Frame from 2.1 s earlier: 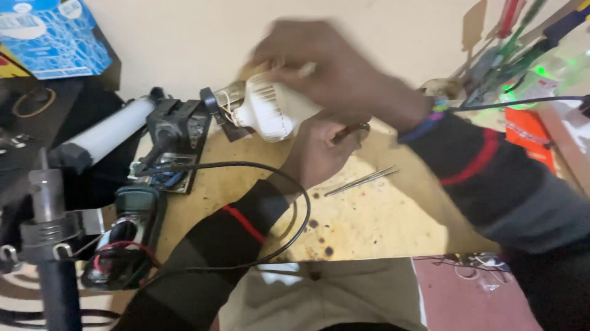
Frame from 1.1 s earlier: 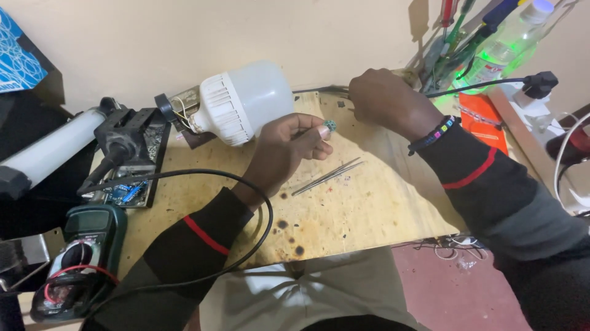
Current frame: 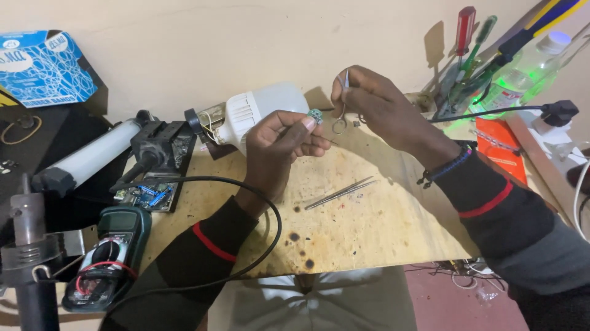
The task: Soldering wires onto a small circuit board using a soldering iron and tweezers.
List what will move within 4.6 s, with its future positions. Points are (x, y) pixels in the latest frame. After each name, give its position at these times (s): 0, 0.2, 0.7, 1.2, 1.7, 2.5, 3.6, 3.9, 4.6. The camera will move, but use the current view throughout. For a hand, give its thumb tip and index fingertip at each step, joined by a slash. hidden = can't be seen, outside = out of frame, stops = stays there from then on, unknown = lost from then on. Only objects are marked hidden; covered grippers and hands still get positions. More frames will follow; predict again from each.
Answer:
small round green circuit board: (315, 115) (307, 113) (305, 114) (306, 114) (307, 117) (304, 112) (323, 126) (308, 114) (296, 110)
small metal scissors: (344, 103) (344, 98) (332, 105) (338, 106) (348, 108) (334, 100) (357, 78) (336, 101) (325, 125)
left hand: (311, 121)/(314, 124) (304, 117)/(306, 121) (303, 121)/(304, 124) (305, 122)/(307, 127) (305, 121)/(308, 128) (303, 114)/(304, 121) (320, 132)/(318, 136) (310, 124)/(309, 131) (293, 114)/(295, 117)
right hand: (344, 94)/(332, 102) (340, 99)/(324, 101) (321, 107)/(313, 110) (318, 118)/(316, 117) (326, 114)/(324, 110) (327, 99)/(311, 103) (363, 112)/(347, 82) (342, 120)/(327, 101) (337, 141)/(316, 119)

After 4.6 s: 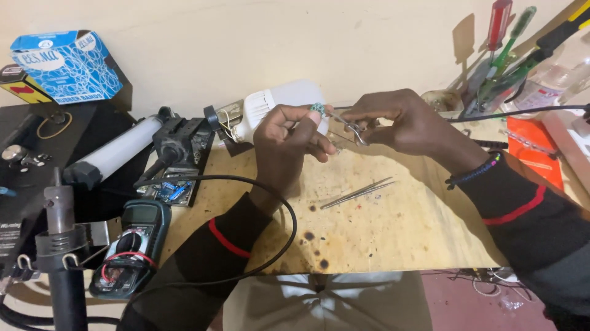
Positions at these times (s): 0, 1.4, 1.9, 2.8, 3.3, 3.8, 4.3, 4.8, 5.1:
small round green circuit board: (317, 109) (320, 106) (320, 106) (323, 110) (336, 116) (343, 121) stops
small metal scissors: (347, 124) (346, 113) (347, 111) (383, 84) (363, 98) (367, 89) (360, 94) (359, 94) (364, 88)
left hand: (313, 112)/(315, 116) (318, 115)/(318, 116) (317, 114)/(318, 115) (320, 114)/(321, 123) (331, 121)/(330, 123) (338, 125)/(339, 126) (339, 128)/(336, 138) stops
right hand: (358, 141)/(337, 117) (358, 120)/(344, 106) (357, 114)/(344, 104) (377, 115)/(365, 102) (356, 130)/(348, 105) (356, 120)/(352, 95) (351, 122)/(349, 99) (351, 124)/(349, 100) (352, 119)/(349, 97)

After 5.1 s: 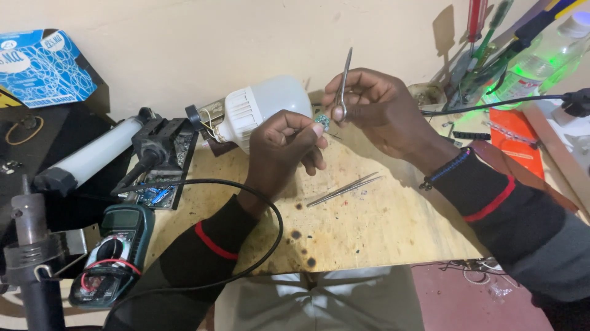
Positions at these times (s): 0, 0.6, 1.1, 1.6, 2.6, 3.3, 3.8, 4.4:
small round green circuit board: (321, 120) (321, 131) (331, 141) (328, 136) (331, 139) (329, 134) (327, 130) (326, 130)
small metal scissors: (343, 85) (350, 85) (336, 104) (336, 103) (362, 77) (373, 60) (333, 102) (331, 107)
left hand: (318, 127)/(317, 132) (318, 134)/(320, 133) (323, 143)/(337, 127) (321, 141)/(335, 122) (326, 142)/(337, 126) (326, 141)/(336, 124) (324, 142)/(333, 117) (324, 138)/(333, 119)
right hand: (333, 116)/(328, 93) (356, 88)/(354, 72) (349, 116)/(337, 104) (350, 115)/(337, 104) (348, 92)/(344, 85) (359, 63)/(366, 58) (338, 108)/(330, 100) (338, 115)/(329, 109)

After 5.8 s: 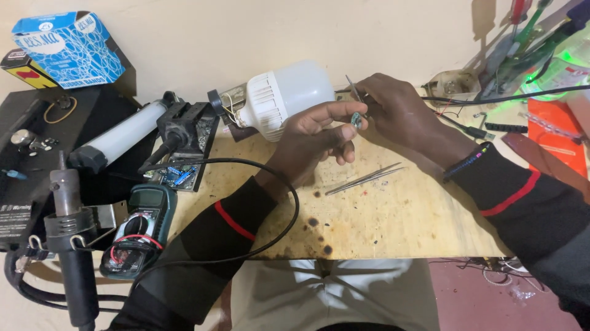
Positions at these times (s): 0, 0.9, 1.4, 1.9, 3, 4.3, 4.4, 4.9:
small round green circuit board: (356, 120) (358, 123) (357, 125) (361, 133) (358, 138) (361, 142) stops
small metal scissors: (357, 94) (357, 94) (357, 96) (362, 95) (379, 99) stops
left hand: (351, 128)/(362, 106) (352, 132)/(367, 110) (351, 127)/(368, 115) (358, 140)/(369, 131) (353, 140)/(366, 133) (355, 145)/(368, 131) stops
right hand: (364, 101)/(354, 96) (365, 101)/(356, 98) (366, 101)/(359, 101) (368, 100)/(362, 101) (357, 112)/(367, 102) (369, 120)/(373, 109) (371, 123)/(374, 110) (363, 119)/(371, 109)

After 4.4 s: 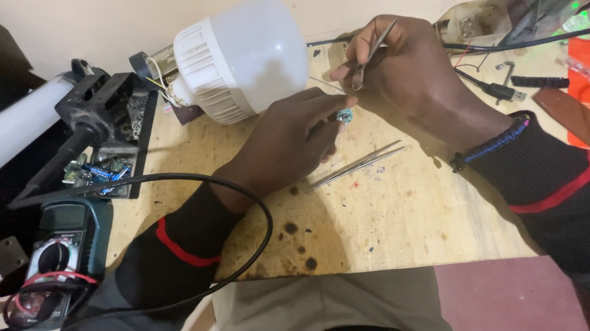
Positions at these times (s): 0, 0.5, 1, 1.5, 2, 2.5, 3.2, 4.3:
small round green circuit board: (345, 116) (343, 117) (341, 117) (340, 119) (323, 130) (283, 134) (151, 180) hidden
small metal scissors: (372, 53) (370, 55) (372, 53) (366, 53) (365, 60) (356, 61) (213, 152) (129, 144)
left hand: (337, 122)/(354, 98) (333, 124)/(352, 101) (334, 124)/(353, 106) (343, 137)/(353, 119) (330, 139)/(334, 126) (300, 142)/(294, 126) (180, 171)/(181, 152) (93, 177)/(117, 166)
right hand: (358, 87)/(361, 68) (347, 82)/(358, 67) (351, 90)/(362, 68) (351, 64)/(355, 70) (330, 78)/(351, 80) (326, 87)/(338, 85) (200, 166)/(203, 158) (131, 177)/(138, 169)

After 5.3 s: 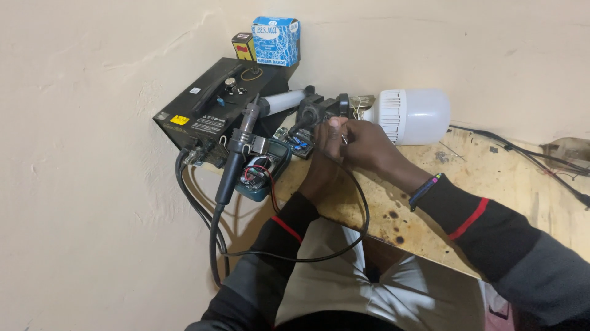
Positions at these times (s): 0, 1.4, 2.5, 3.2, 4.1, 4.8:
small round green circuit board: hidden (344, 126) (340, 125) (379, 150) (472, 160) (466, 148)
small metal scissors: (342, 135) (361, 105) (361, 109) (403, 106) hidden (493, 168)
left hand: (346, 133)/(340, 117) (343, 135)/(340, 114) (342, 134)/(339, 116) (374, 154)/(377, 136) (471, 161)/(486, 146) (460, 151)/(475, 142)
right hand: (335, 150)/(342, 145) (350, 115)/(343, 113) (348, 121)/(341, 116) (399, 116)/(395, 110) (488, 157)/(493, 159) (487, 148)/(477, 144)

